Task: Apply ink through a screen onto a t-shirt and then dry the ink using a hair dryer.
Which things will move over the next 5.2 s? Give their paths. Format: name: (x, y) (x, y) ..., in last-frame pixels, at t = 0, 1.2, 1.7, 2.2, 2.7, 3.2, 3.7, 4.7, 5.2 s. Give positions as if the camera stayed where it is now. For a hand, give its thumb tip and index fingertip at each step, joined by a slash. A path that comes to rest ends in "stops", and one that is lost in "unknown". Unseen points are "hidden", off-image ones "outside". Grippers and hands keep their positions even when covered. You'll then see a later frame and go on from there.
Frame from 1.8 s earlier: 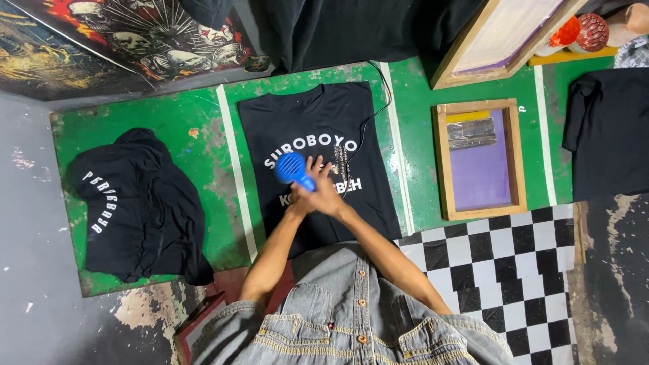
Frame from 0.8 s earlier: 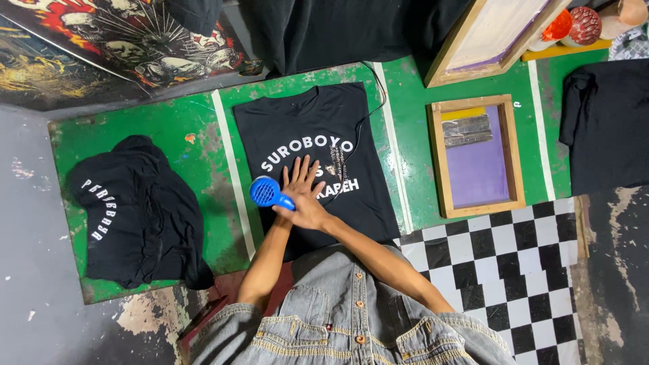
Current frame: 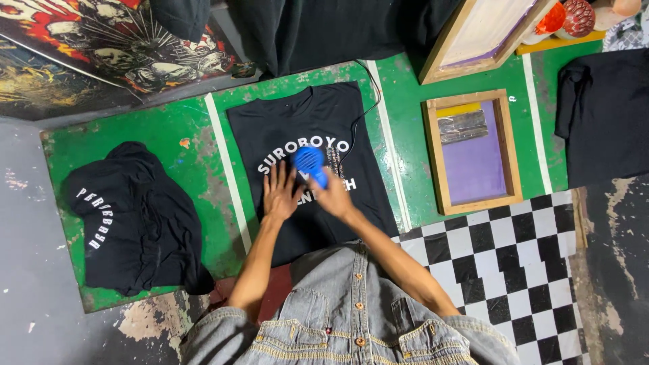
blue hair dryer: (310, 163) (310, 187) (373, 160) (333, 177) (349, 171) (370, 170) (329, 201) (355, 185) (358, 188)
left hand: (302, 187)/(294, 167) (336, 206)/(331, 187) (299, 192)/(288, 172) (331, 198)/(325, 174) (321, 199)/(313, 177) (318, 202)/(313, 181) (348, 217)/(347, 204) (337, 208)/(334, 188) (337, 211)/(334, 191)
right hand: (308, 182)/(313, 176) (313, 201)/(318, 198) (362, 174)/(369, 179) (331, 196)/(337, 194) (345, 187)/(350, 186) (359, 185)/(366, 188) (336, 218)/(338, 211) (348, 201)/(356, 198) (354, 204)/(359, 202)

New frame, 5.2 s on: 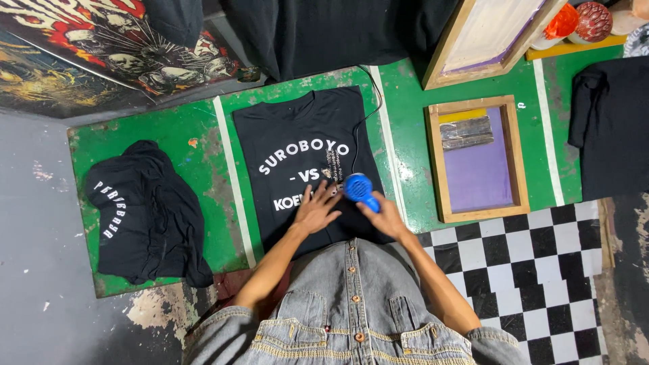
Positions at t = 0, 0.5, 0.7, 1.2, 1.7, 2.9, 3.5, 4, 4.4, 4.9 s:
blue hair dryer: (360, 191) (365, 186) (320, 210) (383, 175) (324, 202) (316, 219) (394, 170) (305, 223) (365, 186) (343, 187)
left hand: (340, 213)/(339, 194) (338, 215)/(335, 194) (344, 219)/(340, 198) (312, 203)/(305, 182) (351, 215)/(351, 199) (337, 218)/(345, 202) (308, 210)/(302, 190) (319, 198)/(345, 191) (313, 210)/(309, 189) (334, 217)/(328, 199)
right hand: (356, 206)/(361, 204) (358, 201)/(365, 201) (327, 228)/(332, 222) (373, 190)/(382, 196) (332, 220)/(338, 216) (324, 235)/(331, 229) (385, 186)/(391, 192) (314, 237)/(320, 230) (362, 203)/(368, 204) (337, 204)/(343, 203)

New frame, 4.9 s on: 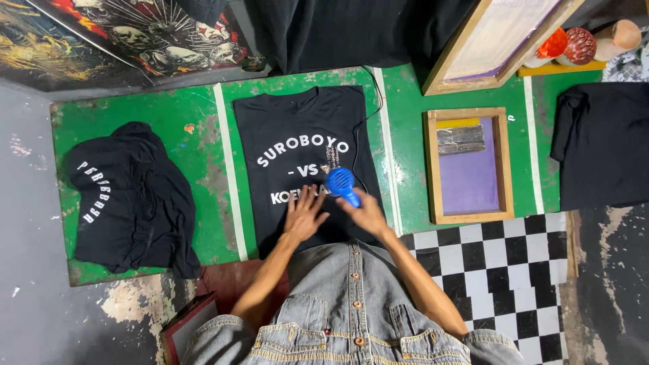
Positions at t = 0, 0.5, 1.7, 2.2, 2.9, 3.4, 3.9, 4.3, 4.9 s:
blue hair dryer: (342, 185) (332, 196) (313, 193) (332, 181) (338, 183) (336, 181) (290, 198) (367, 171) (292, 205)
left hand: (328, 215)/(323, 196) (325, 214)/(323, 195) (305, 207)/(302, 185) (313, 216)/(307, 195) (304, 211)/(300, 190) (330, 219)/(324, 198) (319, 213)/(316, 197) (315, 215)/(310, 194) (325, 213)/(324, 200)
right hand: (335, 201)/(340, 200) (334, 212)/(340, 207) (312, 213)/(319, 210) (326, 199)/(334, 200) (333, 199)/(339, 200) (331, 199)/(335, 197) (293, 220)/(295, 211) (359, 185)/(364, 188) (302, 224)/(304, 217)

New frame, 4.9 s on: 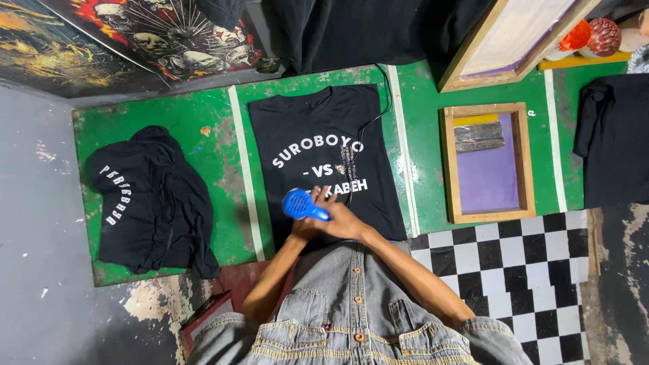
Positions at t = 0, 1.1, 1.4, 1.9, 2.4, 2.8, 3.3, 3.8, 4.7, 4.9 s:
blue hair dryer: (300, 205) (347, 184) (406, 159) (339, 196) (382, 179) (442, 162) (312, 199) (411, 166) (317, 203) (346, 182)
left hand: (333, 212)/(332, 198) (334, 207)/(331, 192) (304, 200)/(299, 178) (324, 190)/(343, 183) (336, 207)/(337, 187) (314, 188)/(310, 168) (371, 210)/(373, 187) (312, 190)/(308, 170) (362, 201)/(372, 183) (348, 200)/(354, 182)
right hand: (311, 223)/(313, 216) (347, 201)/(350, 195) (396, 174)/(400, 181) (340, 215)/(346, 210) (373, 192)/(380, 198) (425, 173)/(426, 181) (331, 201)/(337, 196) (398, 178)/(402, 185) (330, 209)/(333, 198) (349, 202)/(351, 193)

